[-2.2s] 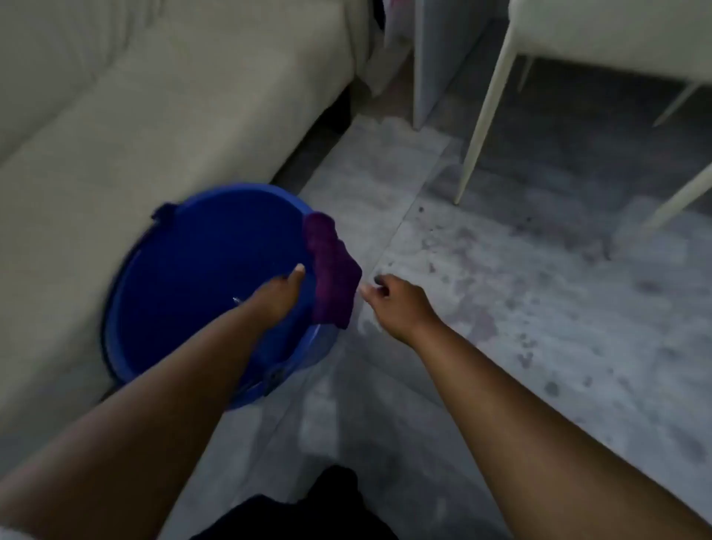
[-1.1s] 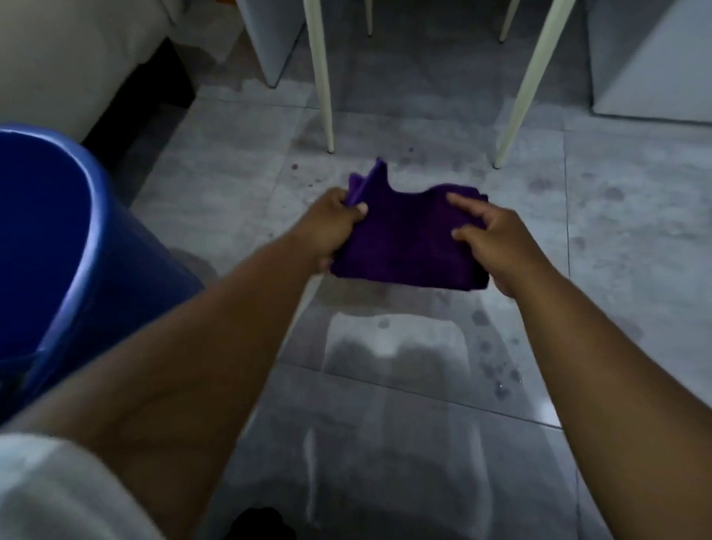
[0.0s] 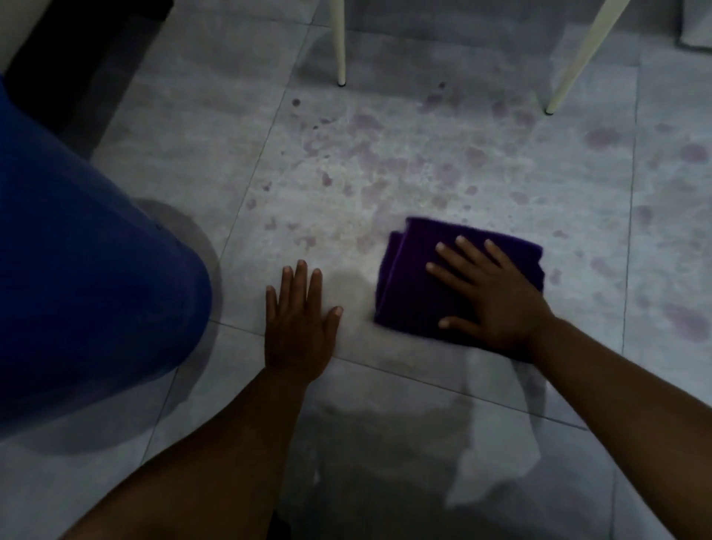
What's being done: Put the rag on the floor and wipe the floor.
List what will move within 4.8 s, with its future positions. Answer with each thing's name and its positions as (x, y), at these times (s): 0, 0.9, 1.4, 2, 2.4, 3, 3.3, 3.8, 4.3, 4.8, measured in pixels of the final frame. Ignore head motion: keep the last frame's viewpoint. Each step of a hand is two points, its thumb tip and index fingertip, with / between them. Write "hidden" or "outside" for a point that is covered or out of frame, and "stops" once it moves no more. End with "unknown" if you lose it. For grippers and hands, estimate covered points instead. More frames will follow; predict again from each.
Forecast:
purple rag: (454, 284) (441, 249) (290, 192) (440, 186) (370, 150) (363, 125) (318, 116) (397, 182) (430, 122) (476, 87)
left hand: (337, 307)/(315, 270) (287, 292)/(253, 258) (284, 291)/(244, 258) (301, 267)/(270, 240) (327, 240)/(294, 211) (329, 240)/(293, 212) (328, 239)/(293, 212) (326, 239)/(292, 210) (375, 197)/(346, 170) (375, 198)/(347, 173)
right hand: (439, 318)/(433, 265) (417, 282)/(405, 244) (255, 224)/(251, 189) (409, 205)/(410, 172) (334, 172)/(334, 139) (334, 151)/(333, 119) (287, 142)/(284, 112) (370, 211)/(362, 179) (392, 139)/(394, 108) (442, 103)/(444, 76)

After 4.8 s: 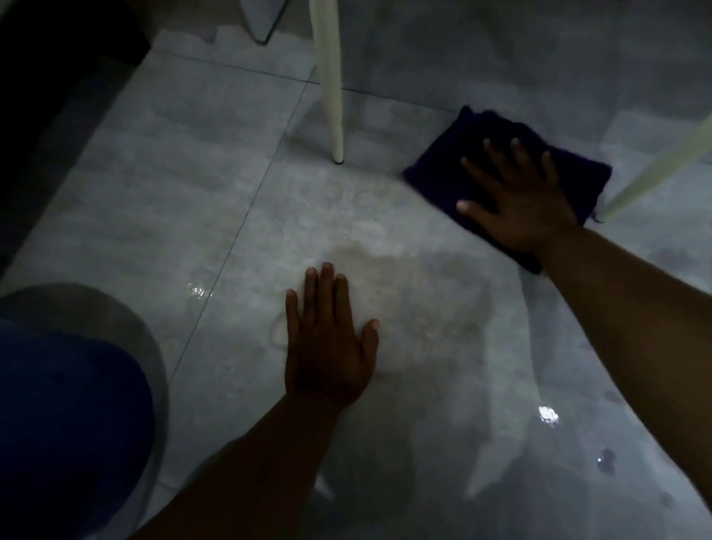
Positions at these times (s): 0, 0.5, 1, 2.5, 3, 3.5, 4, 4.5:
purple rag: (508, 184) (414, 188) (524, 222) (620, 497) outside (675, 459) outside (676, 406)
left hand: (371, 320)/(337, 279) (368, 319)/(334, 277) (370, 314)/(334, 271) (417, 396)/(396, 343) (499, 429)/(488, 368) (532, 423)/(521, 361) (557, 351)/(551, 301) (561, 341)/(554, 291)
right hand: (463, 201)/(467, 160) (368, 214)/(360, 179) (489, 245)/(488, 199) outside/(564, 466) outside (615, 498)/(615, 415) outside (636, 454)/(621, 380)

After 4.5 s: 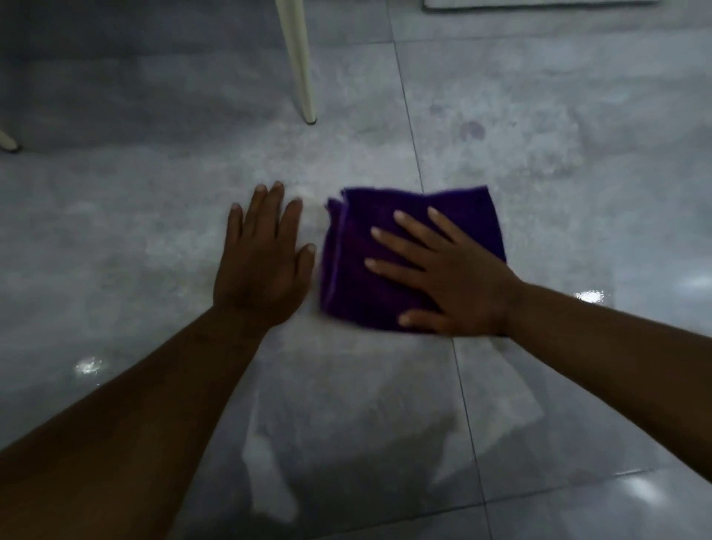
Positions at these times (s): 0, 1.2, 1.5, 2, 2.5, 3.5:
purple rag: (412, 258) (375, 287) (462, 380) (227, 278) (323, 432) (267, 368)
left hand: (308, 244)/(292, 201) (325, 244)/(276, 185) (280, 263)/(243, 205) (114, 382)/(90, 331) (104, 383)/(82, 336) (197, 376)/(198, 361)
right hand: (398, 313)/(373, 256) (353, 350)/(329, 290) (461, 448)/(419, 381) (179, 329)/(184, 260) (313, 511)/(280, 435) (308, 376)/(327, 388)

